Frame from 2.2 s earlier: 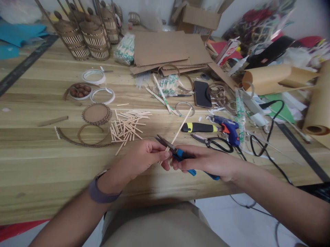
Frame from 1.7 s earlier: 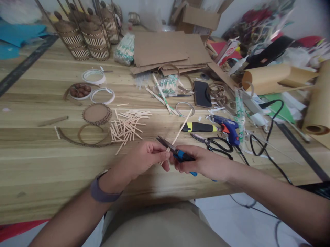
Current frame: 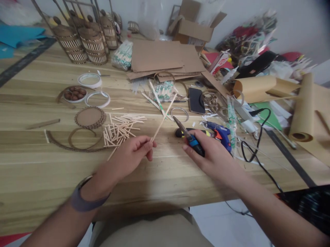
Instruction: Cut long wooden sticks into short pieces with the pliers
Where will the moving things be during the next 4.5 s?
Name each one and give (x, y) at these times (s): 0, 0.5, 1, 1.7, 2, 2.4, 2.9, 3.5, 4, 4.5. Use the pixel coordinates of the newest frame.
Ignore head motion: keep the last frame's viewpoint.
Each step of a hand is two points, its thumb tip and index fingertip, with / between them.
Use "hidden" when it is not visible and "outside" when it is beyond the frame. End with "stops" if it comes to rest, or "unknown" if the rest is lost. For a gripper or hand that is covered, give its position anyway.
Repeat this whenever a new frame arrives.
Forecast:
blue-handled pliers: (191, 139) (167, 136) (161, 138) (167, 141) (165, 143) (163, 145) (168, 145) (176, 160) stops
long wooden stick: (163, 120) (172, 135) (179, 133) (174, 132) (168, 135) (156, 125) (154, 123) (169, 143) stops
bunch of short wooden pieces: hidden hidden hidden (155, 147) (155, 148) (149, 143) (149, 140) (159, 155) stops
left hand: (154, 142)/(151, 156) (148, 146)/(149, 152) (146, 146)/(146, 154) (163, 146)/(158, 155) (165, 150)/(160, 158) (161, 143)/(158, 149) (159, 141)/(157, 148) (166, 155)/(165, 165) (170, 158)/(165, 167) (171, 159)/(168, 170)
right hand: (183, 146)/(184, 145) (162, 138)/(165, 134) (159, 138)/(163, 136) (161, 145)/(156, 136) (159, 148)/(152, 139) (150, 157)/(155, 132) (153, 156)/(159, 139) (176, 176)/(171, 171) (174, 175)/(170, 170) (173, 176)/(169, 171)

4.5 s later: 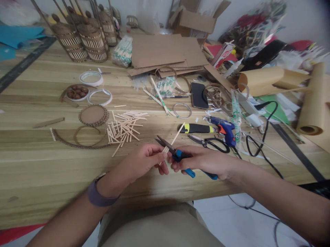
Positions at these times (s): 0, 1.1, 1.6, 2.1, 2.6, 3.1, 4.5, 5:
blue-handled pliers: (178, 154) (178, 154) (176, 150) (176, 136) (168, 134) (175, 137) (161, 139) (194, 151)
long wooden stick: (173, 141) (173, 141) (172, 136) (167, 137) (164, 138) (164, 146) hidden (161, 133)
bunch of short wooden pieces: (164, 152) (163, 151) (162, 148) (158, 142) (156, 140) (155, 138) hidden (156, 140)
left hand: (175, 154)/(172, 165) (171, 150)/(167, 161) (168, 147)/(164, 161) (155, 143)/(155, 150) (151, 144)/(152, 149) (159, 135)/(159, 144) (164, 141)/(159, 145) (163, 141)/(164, 143)
right hand: (178, 170)/(173, 166) (177, 169)/(170, 163) (171, 162)/(169, 159) (170, 138)/(169, 130) (163, 137)/(167, 136) (168, 141)/(169, 141) (151, 149)/(154, 125) (188, 164)/(186, 161)

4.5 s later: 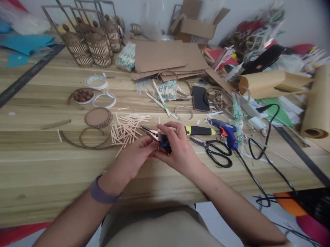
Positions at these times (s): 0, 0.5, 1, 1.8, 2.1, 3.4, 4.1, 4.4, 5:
blue-handled pliers: (163, 141) (196, 153) (182, 156) (180, 156) (180, 156) (180, 155) (179, 154) (187, 142) (169, 136)
long wooden stick: hidden (163, 135) (173, 144) (174, 145) (174, 146) (172, 143) (172, 143) (162, 131) (161, 139)
bunch of short wooden pieces: hidden (158, 142) (166, 151) (166, 152) (166, 151) (165, 150) (164, 149) (154, 139) (157, 140)
left hand: (166, 143)/(161, 147) (165, 142)/(166, 145) (175, 154)/(174, 163) (177, 154)/(170, 167) (176, 155)/(172, 165) (173, 149)/(166, 163) (172, 148)/(164, 163) (158, 137)/(160, 147) (149, 143)/(154, 144)
right hand: (153, 151)/(156, 127) (190, 165)/(187, 163) (181, 172)/(177, 167) (176, 171)/(174, 170) (177, 170)/(172, 168) (175, 167)/(174, 166) (172, 166)/(176, 165) (179, 150)/(179, 150) (165, 139)/(167, 137)

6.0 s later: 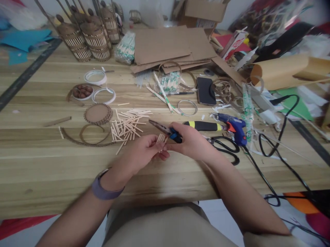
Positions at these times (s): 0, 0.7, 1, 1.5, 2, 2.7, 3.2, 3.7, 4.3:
blue-handled pliers: (173, 134) (171, 137) (168, 139) (181, 116) (163, 90) (171, 111) (174, 119) (167, 143) (232, 129)
bunch of short wooden pieces: (161, 141) (157, 135) (154, 137) (135, 120) (133, 124) hidden hidden hidden hidden
green-printed chopstick wrapper: (163, 93) (163, 93) (163, 93) (163, 93) (164, 98) (162, 112) (166, 117) (176, 165) hidden
left hand: (168, 141)/(166, 150) (164, 135)/(163, 143) (163, 138)/(161, 145) (139, 121)/(139, 124) (137, 119)/(140, 120) (160, 134)/(161, 144) (161, 137)/(156, 151) (147, 118)/(149, 129) (108, 103)/(114, 110)
right hand: (165, 145)/(168, 138) (157, 147)/(159, 121) (154, 150)/(155, 123) (174, 119)/(174, 118) (162, 94)/(163, 93) (160, 109)/(162, 112) (163, 111)/(165, 123) (159, 144)/(165, 148) (222, 130)/(226, 133)

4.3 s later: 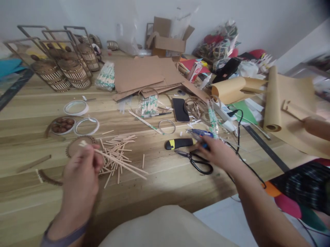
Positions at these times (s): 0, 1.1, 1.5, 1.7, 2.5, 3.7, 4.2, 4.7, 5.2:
blue-handled pliers: (203, 143) (161, 154) (157, 150) (155, 150) (152, 163) hidden (157, 170) (159, 171) (161, 173)
long wooden stick: (116, 161) (157, 150) (153, 142) (146, 143) (123, 135) (151, 151) (153, 152) (156, 151) (156, 153)
long wooden stick: (120, 160) (141, 159) stops
short wooden piece: (143, 161) (138, 158) (147, 165) (143, 161) (132, 157) (144, 174) (145, 174) (147, 174) (148, 175)
left hand: (92, 142)/(99, 149) (136, 163)/(139, 163) (149, 163)/(153, 171) (147, 160)/(150, 170) (137, 153)/(139, 161) (150, 172)/(155, 179) (151, 172)/(154, 184) (152, 173)/(158, 183) (151, 176)/(153, 193)
right hand: (196, 144)/(199, 146) (156, 156)/(162, 161) (146, 151)/(151, 156) (144, 154)/(145, 153) (140, 171)/(145, 166) unknown

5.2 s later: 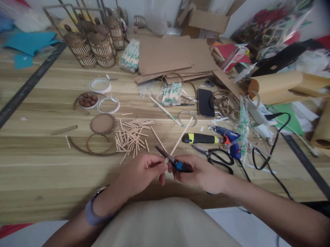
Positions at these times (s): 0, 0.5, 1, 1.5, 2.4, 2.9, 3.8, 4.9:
blue-handled pliers: (178, 165) (178, 163) (177, 164) (182, 159) (169, 140) (175, 143) (164, 139) (166, 153)
long wooden stick: (177, 143) (175, 141) (175, 144) (157, 119) (175, 138) (176, 142) (151, 126) (151, 124)
short wooden piece: (164, 163) (164, 159) (164, 160) (146, 142) (156, 143) (158, 146) hidden (151, 139)
left hand: (168, 165)/(169, 182) (169, 160)/(166, 178) (168, 159)/(162, 179) (150, 144)/(146, 161) (150, 148)/(152, 154) (165, 144)/(163, 156) (159, 137)/(159, 144) (159, 140)/(160, 148)
right hand: (177, 180)/(175, 176) (177, 177)/(169, 172) (177, 179)/(171, 174) (176, 166)/(173, 163) (164, 141)/(170, 143) (168, 148)/(165, 143) (155, 149)/(157, 132) (171, 180)/(156, 157)

